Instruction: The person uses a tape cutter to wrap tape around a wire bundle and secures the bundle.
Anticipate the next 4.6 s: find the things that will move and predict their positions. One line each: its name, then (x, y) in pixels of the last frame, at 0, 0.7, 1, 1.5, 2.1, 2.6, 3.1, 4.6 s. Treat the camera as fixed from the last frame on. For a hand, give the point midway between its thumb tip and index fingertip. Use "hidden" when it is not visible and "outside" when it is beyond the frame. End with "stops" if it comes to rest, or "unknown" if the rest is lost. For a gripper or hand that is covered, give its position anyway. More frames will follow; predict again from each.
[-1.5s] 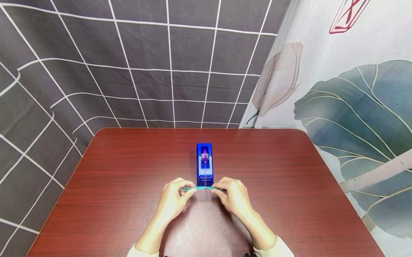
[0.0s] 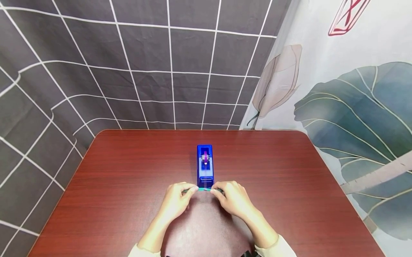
right hand: (214, 193) (214, 192) (216, 191) (214, 190) (214, 189) (215, 188) stops

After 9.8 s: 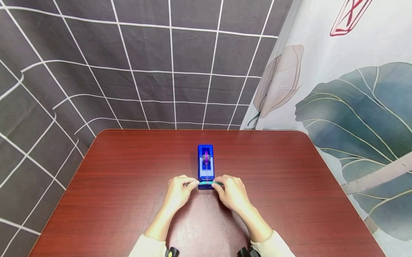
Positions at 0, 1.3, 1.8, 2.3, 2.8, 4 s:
left hand: (200, 183) (200, 192) (200, 190) (202, 191) (202, 189) (201, 187)
right hand: (216, 186) (218, 194) (219, 194) (219, 194) (218, 193) (215, 190)

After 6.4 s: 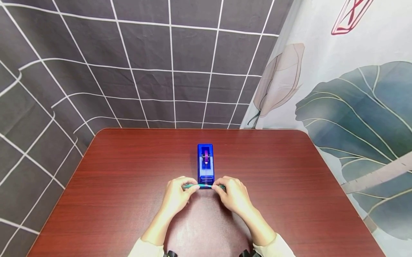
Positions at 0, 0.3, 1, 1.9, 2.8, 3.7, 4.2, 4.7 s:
left hand: (200, 187) (201, 187) (200, 186) (201, 182) (202, 183) (209, 182) stops

